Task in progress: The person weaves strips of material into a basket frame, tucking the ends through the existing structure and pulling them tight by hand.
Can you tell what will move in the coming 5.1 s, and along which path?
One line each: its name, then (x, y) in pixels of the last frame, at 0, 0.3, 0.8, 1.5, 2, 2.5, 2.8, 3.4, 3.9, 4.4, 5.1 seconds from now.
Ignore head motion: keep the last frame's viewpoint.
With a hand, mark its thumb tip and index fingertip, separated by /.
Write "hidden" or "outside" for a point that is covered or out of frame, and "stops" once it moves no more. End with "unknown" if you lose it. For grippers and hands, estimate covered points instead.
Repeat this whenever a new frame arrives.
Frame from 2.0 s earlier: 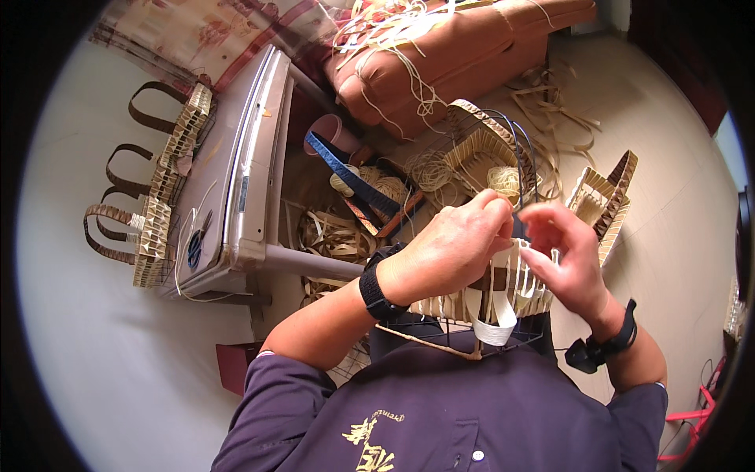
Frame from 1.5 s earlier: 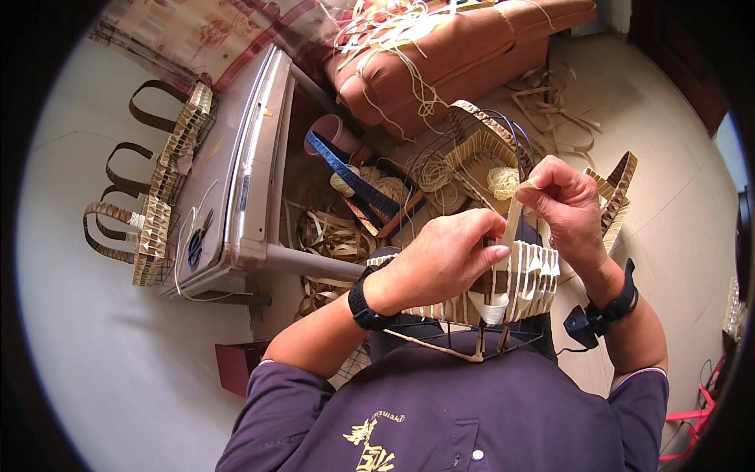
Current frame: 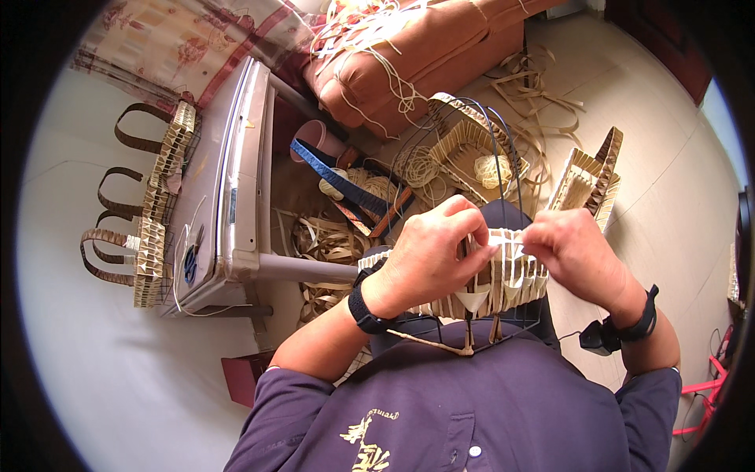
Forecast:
flat cream weaving strip: (501, 241) (502, 241) (506, 237) (509, 245) (507, 247) (497, 239) (496, 238) (491, 243) stops
left hand: (490, 253)/(484, 248) (492, 258)/(488, 249) (499, 269)/(494, 247) (500, 267)/(499, 249) (499, 265)/(499, 252) (497, 262)/(492, 256) (493, 261)/(493, 249) (492, 265)/(495, 249) (489, 270)/(496, 249) (486, 271)/(499, 252) (486, 270)/(488, 254)
right hand: (539, 253)/(544, 252) (528, 249)/(531, 244) (523, 243)/(519, 238) (524, 245)/(520, 235) (519, 254)/(512, 244) (514, 248)/(501, 235) (509, 247)/(495, 237) (505, 252)/(500, 242) (505, 260)/(498, 248) (504, 269)/(497, 247) (509, 281)/(510, 268)

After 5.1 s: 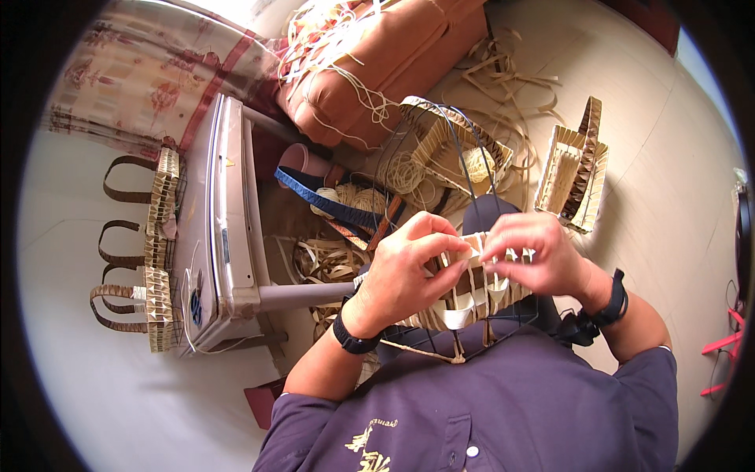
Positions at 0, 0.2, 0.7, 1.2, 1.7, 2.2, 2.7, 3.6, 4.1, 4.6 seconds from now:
flat cream weaving strip: (470, 254) (462, 310) (480, 301) (486, 304) (485, 304) (480, 266) (476, 259) (481, 255) (483, 254) (490, 308)
left hand: (472, 275)/(472, 259) (471, 270)/(472, 255) (482, 264)/(477, 241) (483, 329)/(484, 265) (479, 329)/(476, 262) (481, 327)/(478, 279) (475, 304)/(466, 280) (470, 295)/(473, 230) (471, 297)/(478, 229) (466, 298)/(486, 258)
right hand: (497, 283)/(495, 270) (497, 320)/(491, 301) (507, 301)/(499, 289) (525, 305)/(514, 300) (514, 297)/(507, 289) (485, 255)/(486, 245) (480, 248)/(487, 242) (502, 306)/(496, 294) (503, 306)/(498, 291) (514, 343)/(517, 337)

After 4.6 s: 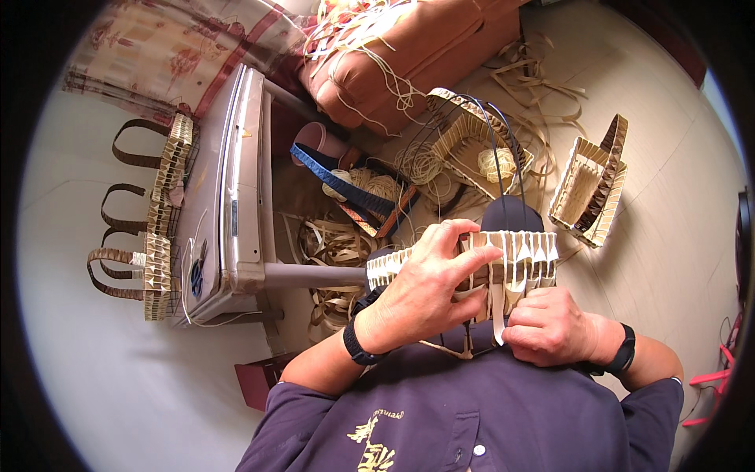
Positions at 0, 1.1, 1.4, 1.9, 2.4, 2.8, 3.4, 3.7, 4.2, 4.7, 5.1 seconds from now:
partly woven wire-frame basket: (466, 286) (456, 257) (456, 263) (466, 272) (467, 277) (474, 276) (460, 271) (461, 270) (460, 273) stops
flat cream weaving strip: (498, 309) (456, 279) (440, 306) (440, 306) (440, 306) (440, 306) (440, 306) (442, 303) (445, 291) stops
left hand: (481, 296)/(507, 259) (438, 254)/(459, 223) (404, 247)/(406, 202) (419, 256)/(429, 242) (443, 245)/(442, 240) (449, 251)/(450, 244) (423, 312)/(435, 300) (447, 318)/(448, 314) (455, 309)/(448, 305) stops
right hand: (521, 348)/(525, 342) (569, 217)/(552, 210) (579, 215)/(554, 230) (569, 215)/(547, 230) (536, 218)/(528, 224) (543, 210)/(533, 218) (531, 218)/(529, 220) (531, 222)/(531, 220) (528, 229)/(528, 224) (524, 233)/(524, 227) (520, 234)/(518, 228)

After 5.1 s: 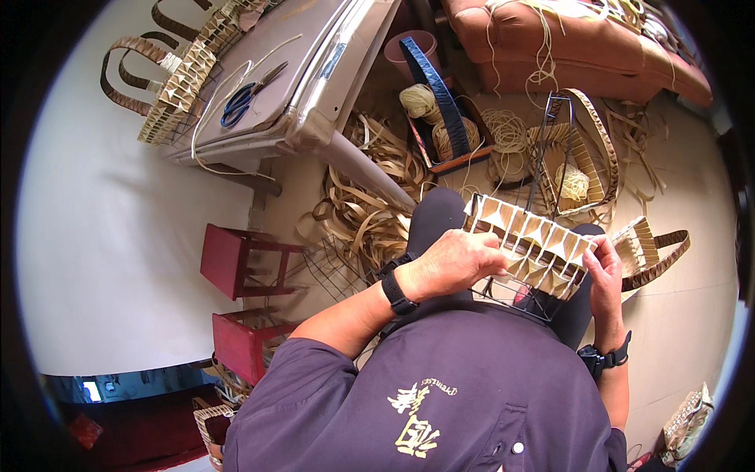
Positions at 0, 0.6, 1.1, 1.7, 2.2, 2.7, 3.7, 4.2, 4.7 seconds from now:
left hand: (510, 285)/(507, 277) (507, 275)/(507, 269) (507, 276)/(518, 262) (508, 277)/(511, 260) (504, 275)/(502, 272) (495, 280)/(504, 280) (503, 282)/(501, 270) (515, 281)/(510, 272) (515, 276)/(505, 269)
right hand: (596, 256)/(595, 249) (593, 255)/(593, 250) (594, 256)/(594, 250) (594, 255)/(594, 248) (596, 255)/(596, 248) (596, 257)/(595, 249) (597, 256)/(596, 247) (554, 277)/(548, 259) (535, 268)/(536, 260)

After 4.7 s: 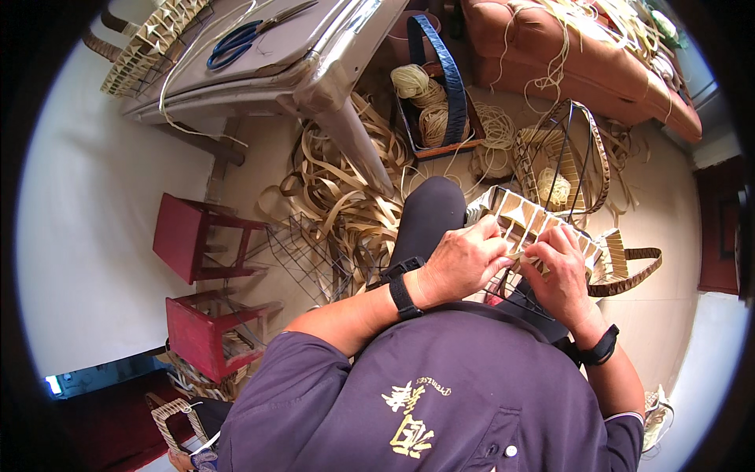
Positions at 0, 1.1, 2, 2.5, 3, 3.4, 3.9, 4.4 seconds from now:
left hand: (517, 275)/(507, 267) (508, 270)/(512, 265) (510, 273)/(509, 271) (510, 270)/(515, 266) (513, 282)/(513, 274) (514, 278)/(519, 272) (521, 286)/(518, 277) (510, 278)/(513, 273)

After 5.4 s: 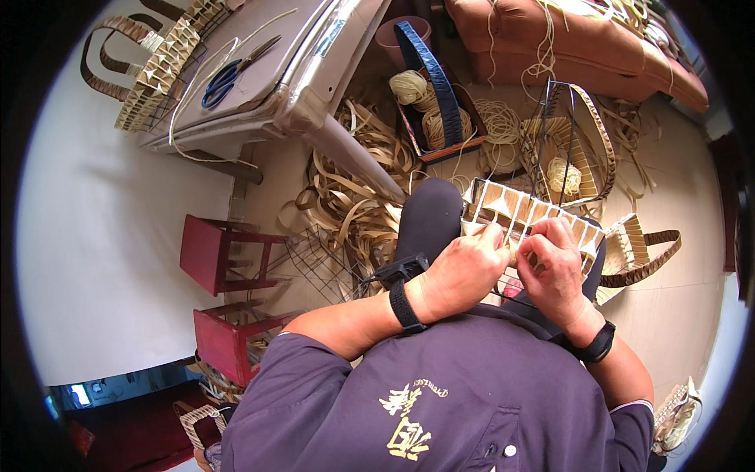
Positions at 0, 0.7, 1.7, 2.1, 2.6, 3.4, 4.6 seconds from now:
right hand: (531, 258)/(537, 256) (553, 226)/(554, 207) (556, 218)/(555, 206) (555, 220)/(555, 211) (553, 223)/(553, 214) (551, 227)/(551, 219) (551, 228)/(551, 222)

